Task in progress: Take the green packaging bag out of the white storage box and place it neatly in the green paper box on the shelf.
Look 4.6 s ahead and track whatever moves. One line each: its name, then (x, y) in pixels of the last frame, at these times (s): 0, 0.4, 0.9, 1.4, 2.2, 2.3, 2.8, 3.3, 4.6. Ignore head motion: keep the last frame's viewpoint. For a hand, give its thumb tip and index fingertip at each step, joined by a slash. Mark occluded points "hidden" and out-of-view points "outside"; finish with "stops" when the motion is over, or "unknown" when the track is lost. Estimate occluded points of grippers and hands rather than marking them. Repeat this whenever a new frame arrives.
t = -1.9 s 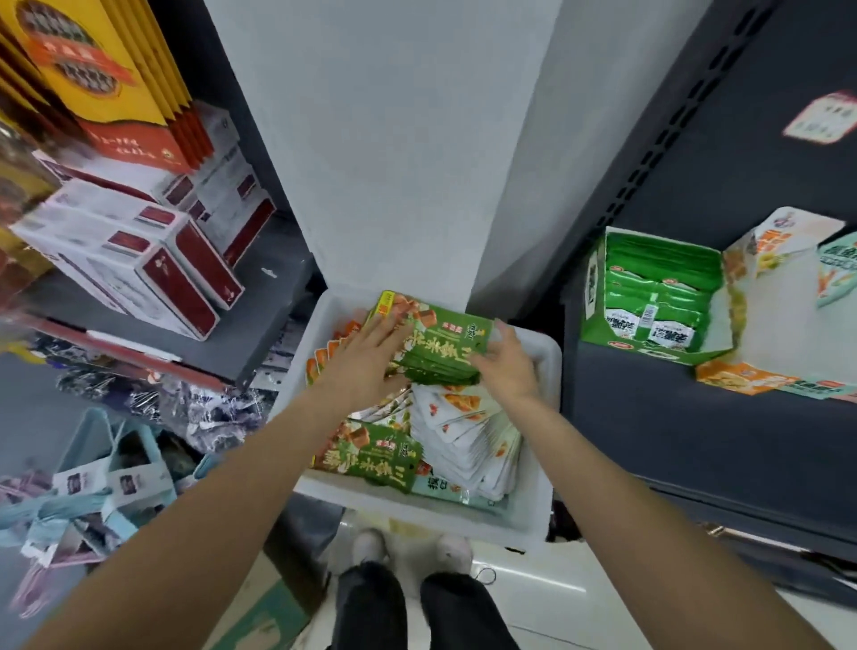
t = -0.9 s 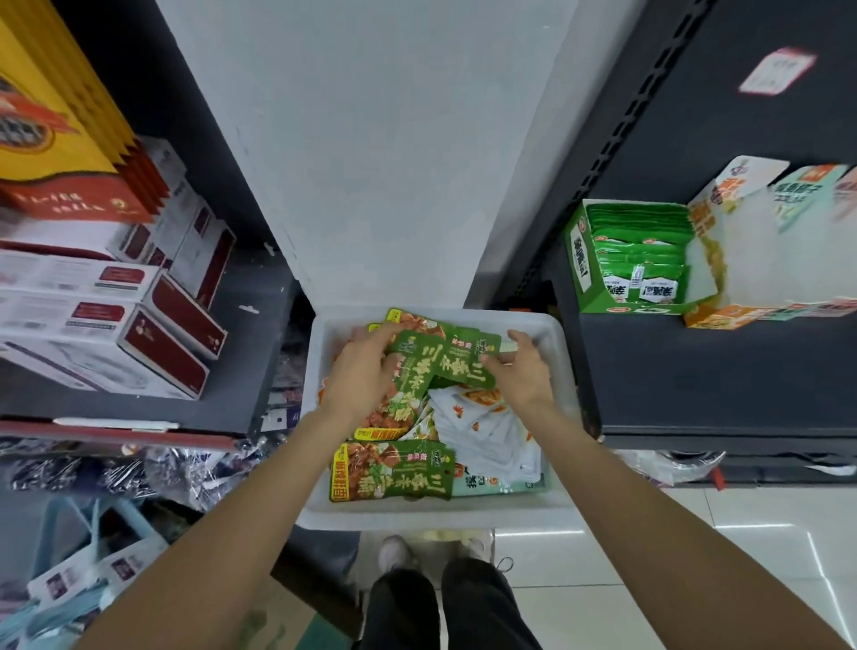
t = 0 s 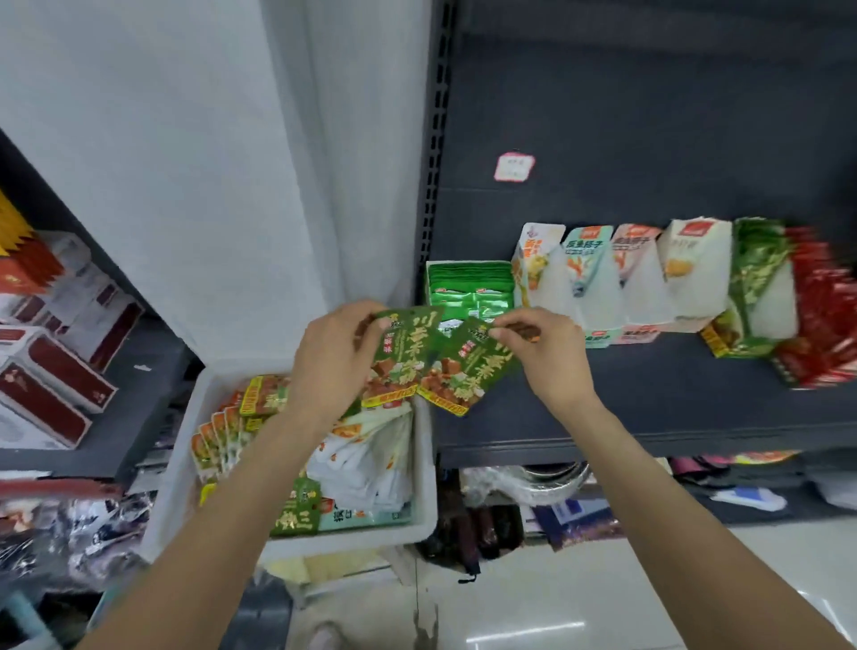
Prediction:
green snack packet: (402, 357) (609, 326) (752, 271) (808, 252) (811, 251) (815, 248) (778, 274) (779, 289) hidden
green snack packet: (466, 366) (683, 352) (818, 287) (849, 255) (786, 284) (784, 286) (779, 310) hidden hidden
left hand: (384, 316)/(391, 317) (597, 281)/(598, 282) (748, 227)/(751, 224) (801, 208)/(803, 205) (789, 216)/(796, 214) (790, 214)/(804, 210) (768, 242)/(770, 239) (767, 247)/(762, 235) (319, 437)/(309, 424)
right hand: (493, 330)/(491, 329) (696, 310)/(689, 308) (835, 244)/(828, 243) (845, 215)/(850, 212) (780, 258)/(766, 253) (779, 256)/(765, 249) (807, 257)/(799, 234) (795, 255)/(789, 247) (374, 412)/(365, 395)

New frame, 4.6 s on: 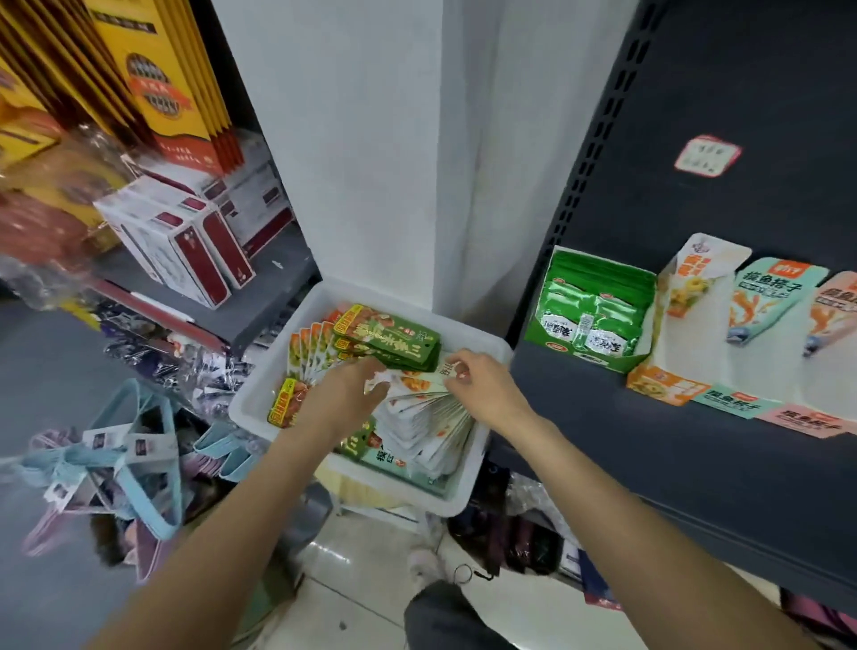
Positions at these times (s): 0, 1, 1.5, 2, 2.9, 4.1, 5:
green snack packet: (388, 332) (374, 325) (350, 345) (322, 341) (369, 299) outside outside
green snack packet: hidden hidden (381, 314) (383, 329) (434, 333) outside outside
left hand: (386, 379)/(383, 363) (338, 366)/(356, 335) (365, 322)/(381, 309) (326, 312)/(333, 303) (369, 274)/(379, 278) outside outside
right hand: (444, 377)/(443, 358) (422, 348)/(425, 336) (392, 344)/(391, 334) (412, 344)/(436, 334) (476, 326)/(473, 326) outside outside

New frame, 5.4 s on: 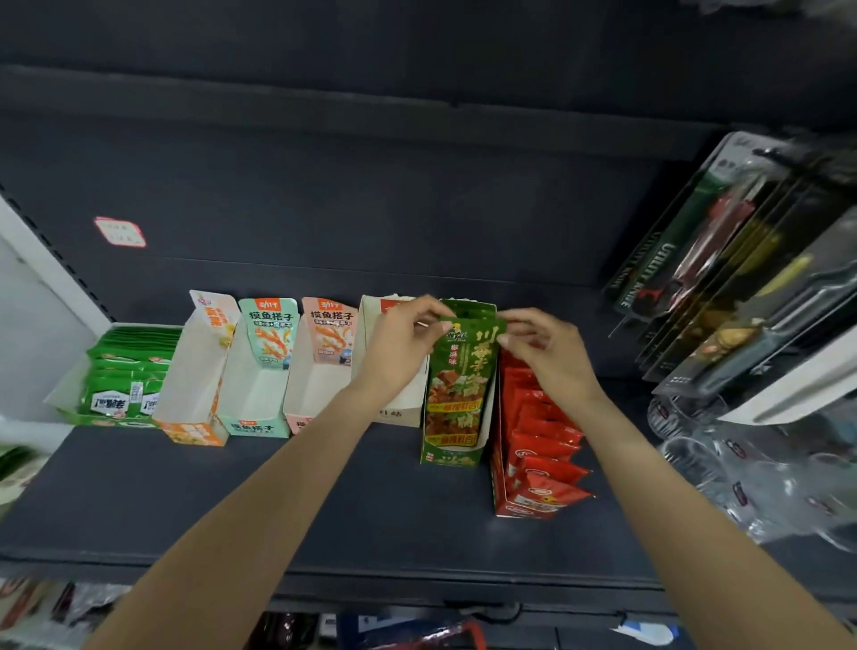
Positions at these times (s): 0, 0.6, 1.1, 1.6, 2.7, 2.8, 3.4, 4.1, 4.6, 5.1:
green snack packet: (462, 365) (458, 396) (456, 383) stops
green snack packet: hidden hidden outside outside outside outside outside outside outside (5, 464)
green snack packet: hidden hidden hidden hidden hidden hidden hidden outside outside (129, 475)
left hand: (448, 322)/(453, 320) (440, 347)/(441, 330) (274, 433)/(282, 419) outside outside outside outside outside outside (1, 394)/(6, 396)
right hand: (500, 338)/(494, 317) (484, 353)/(481, 332) (325, 426)/(324, 400) outside/(22, 500) outside outside outside outside outside (160, 428)/(153, 417)

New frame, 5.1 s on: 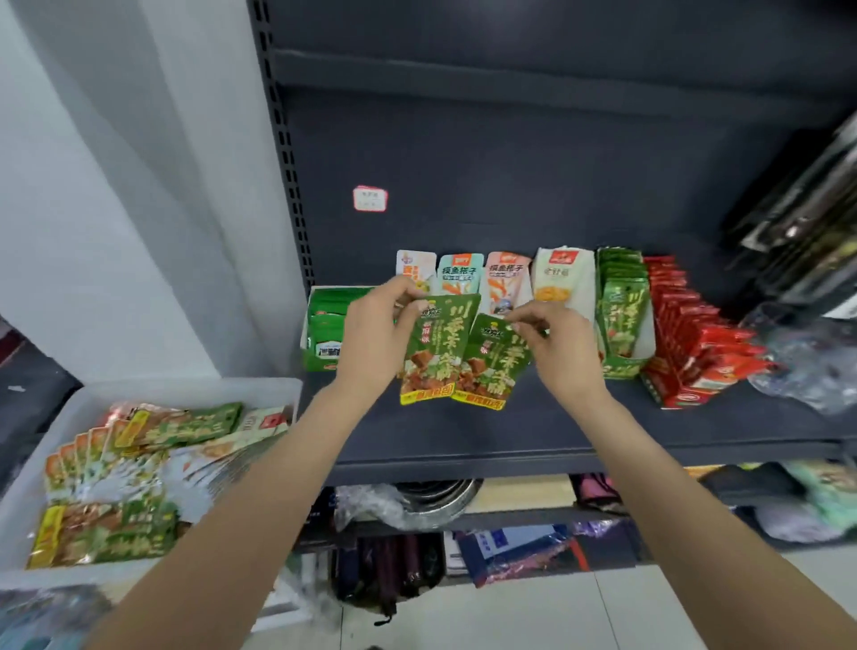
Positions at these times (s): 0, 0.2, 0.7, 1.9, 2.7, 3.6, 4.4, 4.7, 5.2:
green snack packet: (438, 348) (512, 325) (602, 287) (663, 287) (641, 321) (632, 322) stops
green snack packet: (490, 362) (560, 346) (648, 295) (643, 338) hidden hidden hidden hidden hidden
left hand: (421, 301)/(424, 303) (498, 287)/(503, 287) (596, 249)/(597, 251) (646, 252)/(649, 253) (617, 286)/(624, 284) (490, 354)/(476, 342) (142, 465)/(137, 445) (148, 444)/(143, 415) (141, 462)/(156, 425)
right hand: (519, 323)/(506, 318) (584, 309)/(571, 305) (671, 257)/(659, 257) (674, 275)/(658, 263) (654, 290)/(644, 280) (537, 345)/(520, 329) (234, 442)/(234, 419) (216, 431)/(226, 405) (209, 423)/(227, 399)

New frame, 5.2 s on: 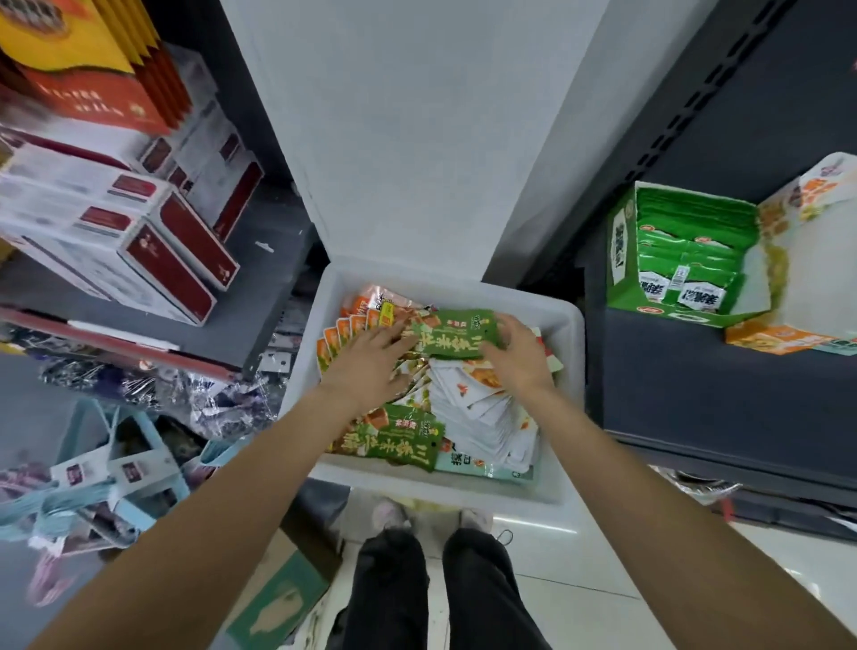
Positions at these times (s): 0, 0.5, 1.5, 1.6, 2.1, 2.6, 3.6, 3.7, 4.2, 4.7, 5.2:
green snack packet: (446, 332) (441, 315) outside outside outside outside outside outside stops
green snack packet: hidden (452, 354) outside outside outside outside outside hidden hidden hidden hidden
left hand: (412, 370)/(417, 326) (428, 328)/(431, 279) outside outside outside outside outside outside outside outside (728, 562)/(698, 515)
right hand: (482, 343)/(493, 312) (472, 322)/(489, 336) outside outside outside outside outside outside outside outside (823, 553)/(792, 500)

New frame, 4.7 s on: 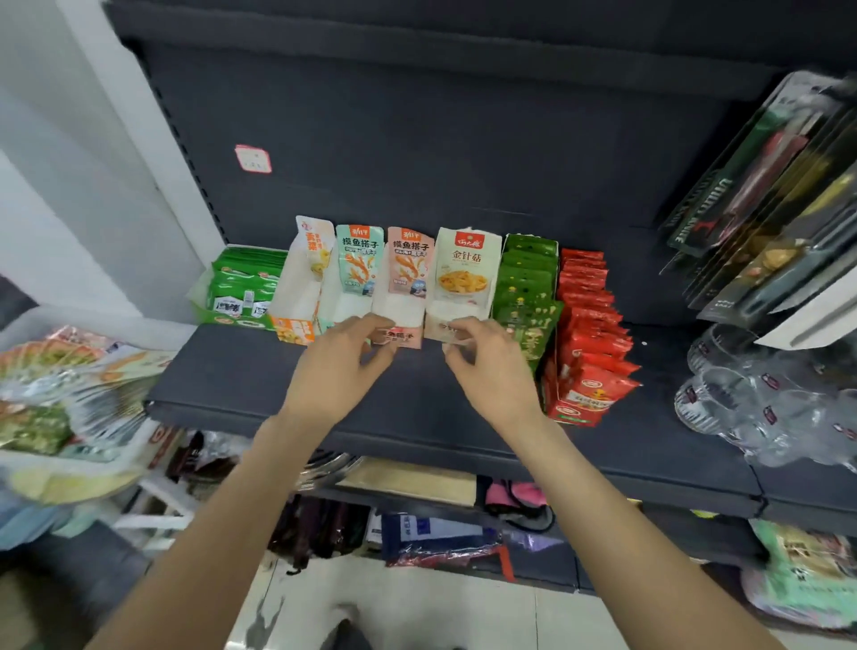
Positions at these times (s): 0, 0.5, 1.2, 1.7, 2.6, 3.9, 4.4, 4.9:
green snack packet: (29, 428) (29, 428) (29, 428) (18, 421) (187, 349) (572, 228) (558, 252) (531, 282)
left hand: (391, 342)/(391, 322) (89, 437)/(104, 416) outside/(17, 387) (1, 402)/(13, 400) (170, 331)/(172, 327) (507, 300)/(505, 276) (499, 283)/(497, 274) (496, 280)/(505, 280)
right hand: (449, 341)/(449, 320) (161, 428)/(187, 407) (42, 390)/(74, 354) (71, 400)/(99, 366) (240, 350)/(237, 350) (645, 224)/(632, 221) (611, 218)/(602, 226) (557, 278)/(551, 278)

